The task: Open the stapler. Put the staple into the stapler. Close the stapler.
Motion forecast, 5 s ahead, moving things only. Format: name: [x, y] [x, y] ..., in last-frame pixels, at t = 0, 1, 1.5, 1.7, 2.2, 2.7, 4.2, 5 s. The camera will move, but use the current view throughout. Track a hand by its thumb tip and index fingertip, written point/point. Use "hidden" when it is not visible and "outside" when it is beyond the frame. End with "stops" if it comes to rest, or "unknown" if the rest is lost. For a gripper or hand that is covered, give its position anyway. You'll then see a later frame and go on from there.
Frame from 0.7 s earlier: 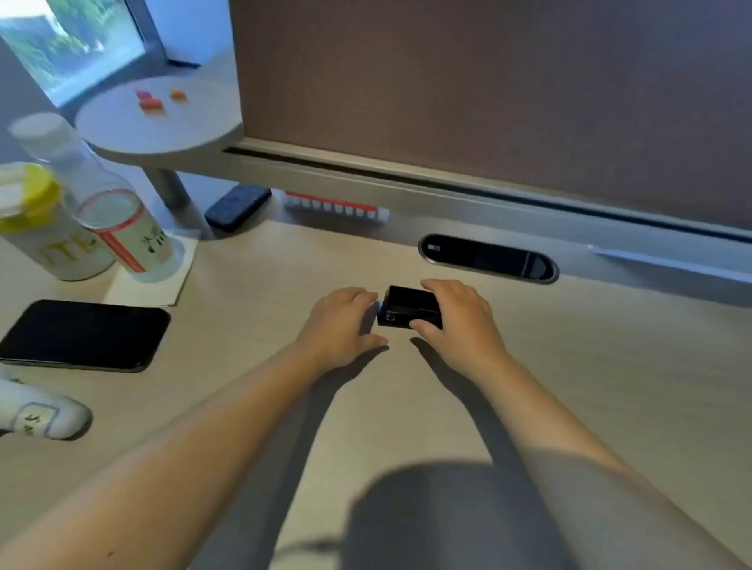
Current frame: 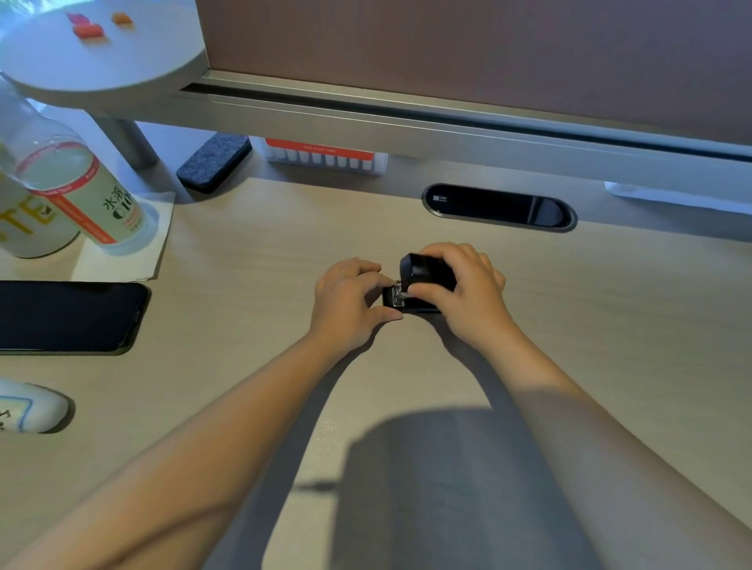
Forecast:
black stapler: [423, 290] [489, 394] [501, 465] [503, 471] outside outside outside outside
silver strip of staples: hidden [608, 510] [604, 502] [582, 506] outside outside hidden hidden
left hand: [400, 311]/[391, 285] [405, 415]/[393, 381] [416, 491]/[395, 445] [416, 497]/[397, 452] outside/[397, 545] outside/[400, 564] outside/[359, 530] outside/[367, 525]
right hand: [404, 280]/[410, 254] [609, 363]/[584, 359] [585, 541]/[615, 530] [603, 551]/[609, 540] outside outside outside/[572, 547] outside

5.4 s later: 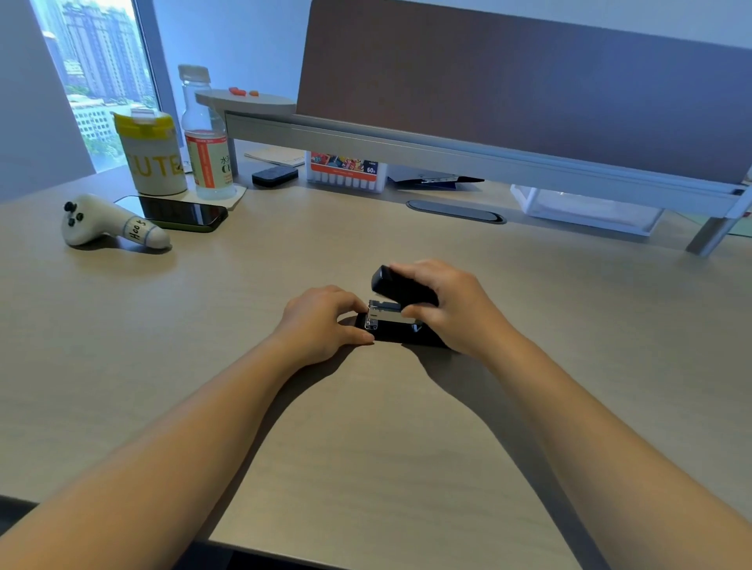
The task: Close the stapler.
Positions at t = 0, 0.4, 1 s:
left hand: [373, 330]/[367, 306] [389, 289]/[388, 293] [386, 285]/[384, 300]
right hand: [403, 301]/[389, 251] [422, 326]/[431, 281] [431, 337]/[440, 297]

